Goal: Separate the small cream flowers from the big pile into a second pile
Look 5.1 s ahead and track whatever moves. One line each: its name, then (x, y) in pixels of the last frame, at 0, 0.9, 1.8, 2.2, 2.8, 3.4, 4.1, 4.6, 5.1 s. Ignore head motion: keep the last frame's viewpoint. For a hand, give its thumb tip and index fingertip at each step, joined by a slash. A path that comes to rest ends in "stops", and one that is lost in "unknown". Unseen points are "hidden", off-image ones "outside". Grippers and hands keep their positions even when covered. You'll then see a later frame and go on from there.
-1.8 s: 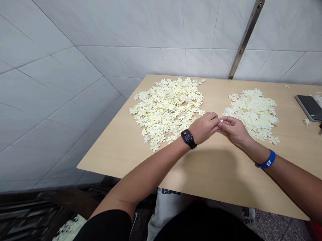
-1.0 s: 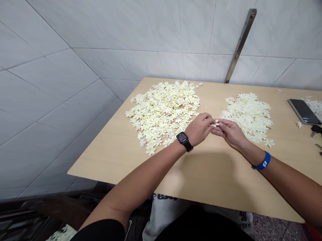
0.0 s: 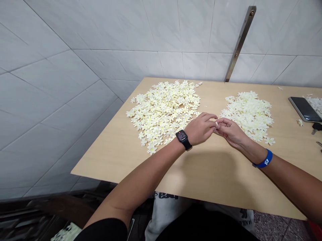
left hand: (214, 127)/(217, 128) (212, 124)/(212, 122) (218, 128)/(214, 126) (215, 125)/(215, 123) (216, 130)/(213, 130) (214, 127)/(214, 125) (212, 126)/(212, 126) (218, 128)/(214, 128) (213, 129)/(212, 129)
right hand: (215, 126)/(217, 123) (217, 124)/(214, 123) (215, 124)/(217, 127) (216, 122)/(217, 124) (215, 127)/(215, 130) (213, 125)/(217, 124) (213, 125)/(215, 125) (213, 127)/(217, 129) (212, 127)/(216, 128)

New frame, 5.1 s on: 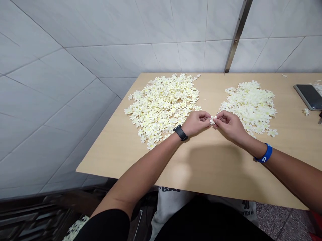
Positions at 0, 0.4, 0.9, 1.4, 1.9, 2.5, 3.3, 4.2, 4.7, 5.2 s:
small stack of cream flowers: (212, 120) (213, 119) (215, 117) (214, 117) (213, 116) (215, 115) (216, 116) (216, 116) (216, 116) (212, 112)
left hand: (213, 123)/(212, 123) (217, 124)/(213, 123) (214, 119)/(214, 119) (212, 118)/(213, 117) (211, 115)/(214, 114) (212, 116)/(211, 118) (215, 117)/(215, 121) (215, 117)/(216, 121) (215, 117)/(215, 121) (210, 113)/(210, 116)
right hand: (211, 121)/(216, 121) (213, 120)/(216, 123) (213, 116)/(217, 118) (214, 117)/(216, 118) (214, 118)/(217, 118) (219, 116)/(221, 116) (215, 119)/(215, 120) (216, 118)/(216, 120) (218, 117)/(215, 120) (222, 113)/(221, 117)

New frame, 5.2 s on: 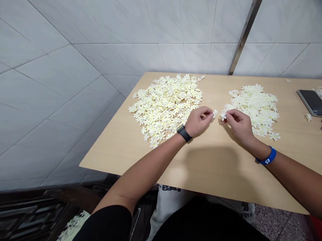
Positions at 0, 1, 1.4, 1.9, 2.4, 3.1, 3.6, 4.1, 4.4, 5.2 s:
small stack of cream flowers: (215, 114) (217, 131) (217, 131) (216, 128) (217, 119) (219, 115) (218, 115) stops
small cream flower: hidden (211, 116) (217, 121) (223, 116) hidden hidden hidden hidden hidden hidden
left hand: (213, 115)/(213, 117) (210, 116)/(212, 115) (218, 118)/(216, 121) (218, 132)/(217, 127) (215, 121)/(219, 118) (217, 117)/(216, 118) (218, 119)/(215, 122) (216, 121)/(213, 123) stops
right hand: (225, 115)/(224, 119) (232, 112)/(232, 108) (219, 120)/(219, 122) (228, 117)/(221, 116) (215, 120)/(218, 125) (221, 116)/(222, 117) (221, 116)/(224, 115) (218, 121)/(216, 122) stops

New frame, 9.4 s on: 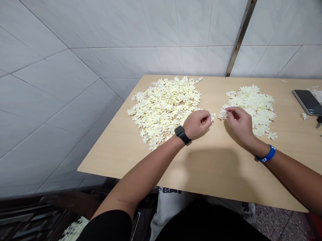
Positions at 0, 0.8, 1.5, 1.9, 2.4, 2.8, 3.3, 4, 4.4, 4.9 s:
left hand: (209, 119)/(206, 124) (207, 114)/(205, 121) (216, 120)/(214, 126) (215, 119)/(214, 126) (216, 121)/(215, 126) (216, 120)/(214, 126) (209, 117)/(207, 122) (208, 116)/(207, 122) (216, 120)/(215, 126) (217, 120)/(215, 127)
right hand: (228, 114)/(225, 112) (228, 114)/(226, 112) (216, 123)/(217, 124) (216, 123)/(217, 124) (216, 123)/(217, 124) (218, 122)/(217, 124) (227, 115)/(227, 113) (229, 113)/(227, 114) (218, 121)/(217, 123) (217, 122)/(217, 123)

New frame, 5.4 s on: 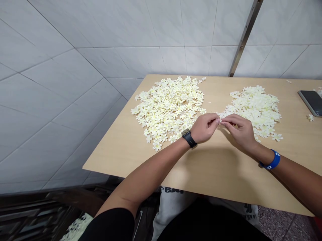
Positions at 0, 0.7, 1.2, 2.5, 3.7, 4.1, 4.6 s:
left hand: (220, 120)/(217, 127) (215, 118)/(213, 124) (223, 120)/(215, 127) (216, 119)/(219, 123) (220, 122)/(224, 119) (223, 119)/(219, 122) (224, 120)/(220, 123)
right hand: (222, 122)/(220, 124) (234, 114)/(232, 118) (226, 119)/(226, 122) (227, 116)/(226, 116) (222, 119)/(221, 116) (221, 119)/(223, 118) (223, 119)/(225, 117)

